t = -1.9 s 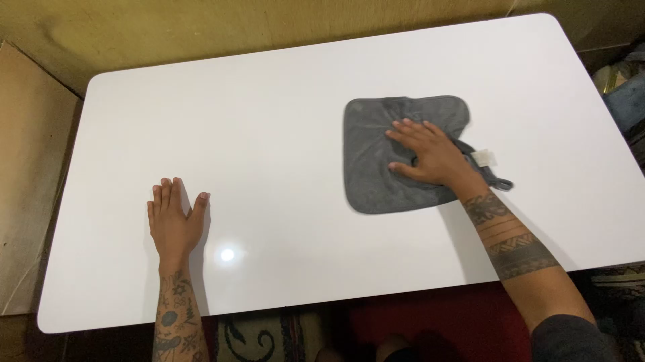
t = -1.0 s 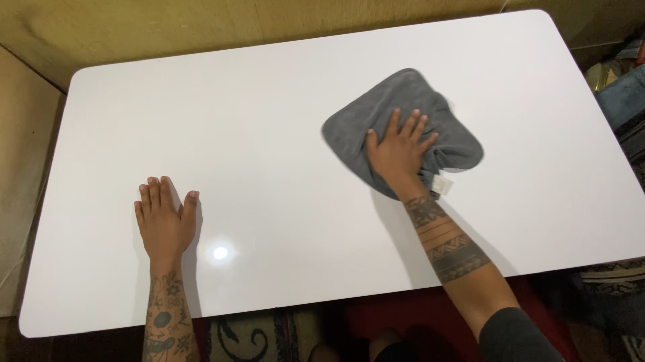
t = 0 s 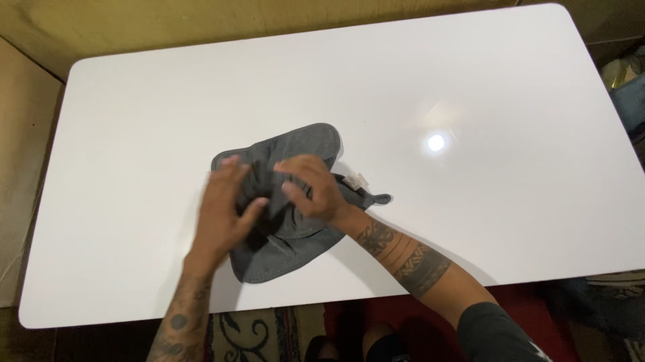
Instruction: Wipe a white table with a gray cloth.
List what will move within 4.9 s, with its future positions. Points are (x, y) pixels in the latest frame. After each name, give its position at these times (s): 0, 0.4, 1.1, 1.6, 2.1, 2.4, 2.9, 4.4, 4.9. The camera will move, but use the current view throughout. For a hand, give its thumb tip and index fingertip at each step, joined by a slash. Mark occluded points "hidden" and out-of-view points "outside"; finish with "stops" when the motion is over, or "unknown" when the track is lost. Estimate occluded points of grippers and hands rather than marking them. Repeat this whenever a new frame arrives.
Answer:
gray cloth: (285, 201) (276, 176) (239, 232) (138, 244) (266, 218) (282, 203) (354, 164) (171, 229) (138, 172)
left hand: (266, 200)/(247, 163) (311, 170)/(275, 140) (277, 251)/(232, 204) (173, 209)/(106, 219) (313, 206)/(259, 178) (326, 207)/(276, 164) (395, 136)/(330, 133) (209, 255)/(159, 210) (177, 139)/(111, 155)
right hand: (288, 187)/(279, 169) (375, 185)/(390, 156) (376, 200)/(389, 165) (387, 205)/(399, 167) (395, 211)/(408, 171) (457, 185)/(458, 164) (570, 184)/(598, 149) (314, 173)/(339, 131) (332, 208)/(345, 146)

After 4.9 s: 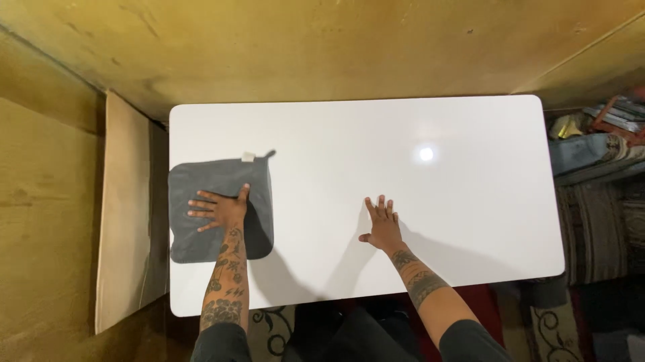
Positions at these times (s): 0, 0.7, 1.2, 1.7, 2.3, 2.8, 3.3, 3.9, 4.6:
gray cloth: (220, 209) (316, 220) (319, 243) (375, 252) (442, 249) (330, 250) (246, 269) (264, 256) (329, 247)
left hand: (248, 185)/(197, 195) (350, 247)/(324, 206) (354, 241)/(310, 225) (412, 263)/(377, 236) (451, 284)/(457, 240) (347, 277)/(328, 233) (274, 293)/(239, 256) (295, 242)/(242, 239) (360, 239)/(316, 223)
right hand: (359, 239)/(369, 198) (363, 232)/(370, 192) (483, 257)/(507, 237) (489, 251)/(519, 224) (499, 257)/(536, 237) (414, 256)/(441, 230) (375, 252)/(408, 222) (378, 252)/(414, 222) (478, 253)/(486, 237)

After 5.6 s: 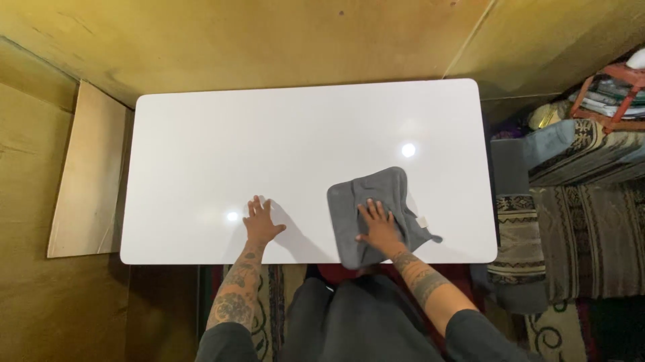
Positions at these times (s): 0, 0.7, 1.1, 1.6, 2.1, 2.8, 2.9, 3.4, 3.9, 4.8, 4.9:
gray cloth: (375, 215) (370, 213) (357, 219) (414, 233) (456, 195) (449, 118) (451, 119) (455, 185) (395, 216) (426, 221) (433, 220)
left hand: (283, 224)/(267, 197) (286, 232)/(268, 196) (286, 220)/(267, 192) (326, 204)/(317, 168) (348, 205)/(332, 167) (348, 211)/(333, 173) (347, 210)/(332, 172) (342, 209)/(326, 171) (328, 225)/(319, 197) (325, 222)/(308, 196) (331, 220)/(314, 191)
right hand: (356, 236)/(359, 202) (328, 222)/(360, 196) (331, 239)/(350, 206) (383, 243)/(417, 225) (418, 200)/(451, 176) (424, 142)/(444, 103) (424, 145)/(446, 108) (425, 198)/(453, 176) (359, 223)/(377, 199) (412, 242)/(429, 223) (417, 237)/(436, 218)

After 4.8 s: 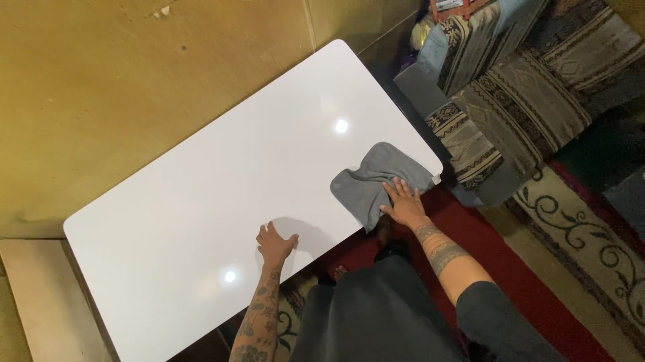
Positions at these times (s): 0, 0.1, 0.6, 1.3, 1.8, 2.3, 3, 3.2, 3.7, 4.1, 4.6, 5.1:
gray cloth: (381, 184) (386, 179) (378, 130) (341, 88) (359, 115) (372, 155) (344, 206) (382, 182) (394, 163) (373, 183) (308, 230) (336, 223)
left hand: (298, 238)/(270, 223) (302, 232)/(273, 216) (316, 212)/(274, 205) (321, 213)/(275, 204) (317, 213)/(271, 202) (307, 259)/(284, 223) (301, 262)/(282, 230) (297, 256)/(279, 230) (295, 255)/(279, 242) (299, 255)/(280, 240) (258, 283)/(227, 266) (243, 290)/(202, 277)
right hand: (380, 208)/(385, 184) (381, 202)/(388, 176) (379, 149)/(372, 120) (341, 113)/(335, 84) (360, 140)/(358, 113) (353, 184)/(365, 148) (352, 228)/(342, 210) (387, 202)/(382, 177) (386, 183)/(396, 153) (348, 205)/(373, 179) (307, 260)/(298, 241) (324, 255)/(336, 218)

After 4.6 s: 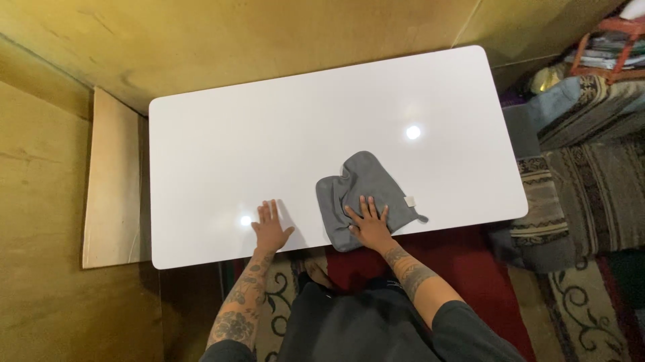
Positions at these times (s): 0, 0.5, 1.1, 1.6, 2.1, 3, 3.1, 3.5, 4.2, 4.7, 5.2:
gray cloth: (362, 200) (389, 206) (354, 180) (329, 116) (267, 119) (259, 170) (257, 172) (205, 199) (188, 155) (225, 150) (187, 201)
left hand: (293, 228)/(274, 199) (276, 228)/(244, 201) (249, 212)/(224, 197) (234, 212)/(192, 196) (233, 212)/(191, 195) (281, 197)/(270, 155) (275, 203)/(266, 156) (230, 225)/(210, 185) (206, 145)/(186, 138) (246, 183)/(234, 141) (214, 216)/(178, 192)
right hand: (349, 227)/(348, 206) (364, 230)/(390, 202) (338, 199)/(350, 170) (323, 152)/(326, 119) (246, 144)/(263, 117) (321, 185)/(335, 160) (321, 188)/(335, 162) (269, 179)/(282, 138) (264, 167)/(273, 128) (262, 165)/(272, 127) (325, 180)/(353, 153)

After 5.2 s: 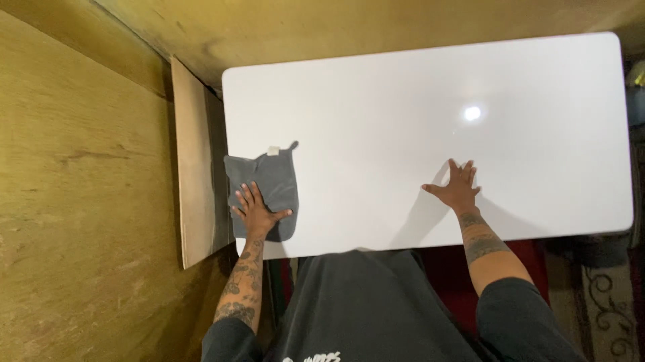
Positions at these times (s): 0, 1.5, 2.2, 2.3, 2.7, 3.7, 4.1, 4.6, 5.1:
gray cloth: (262, 194) (391, 197) (278, 224) (268, 221) (283, 226) (446, 193) (402, 187) (324, 174) (285, 179)
left hand: (293, 214)/(250, 182) (404, 242)/(410, 189) (320, 247)/(283, 211) (315, 238)/(269, 212) (328, 225)/(273, 219) (470, 220)/(463, 177) (417, 223)/(416, 173) (346, 202)/(328, 156) (319, 192)/(278, 164)
right hand: (420, 188)/(452, 161) (430, 205)/(450, 174) (428, 205)/(449, 172) (430, 205)/(451, 173) (450, 199)/(454, 176) (506, 210)/(507, 184) (478, 196)/(492, 176) (437, 213)/(464, 182) (435, 215)/(466, 182)

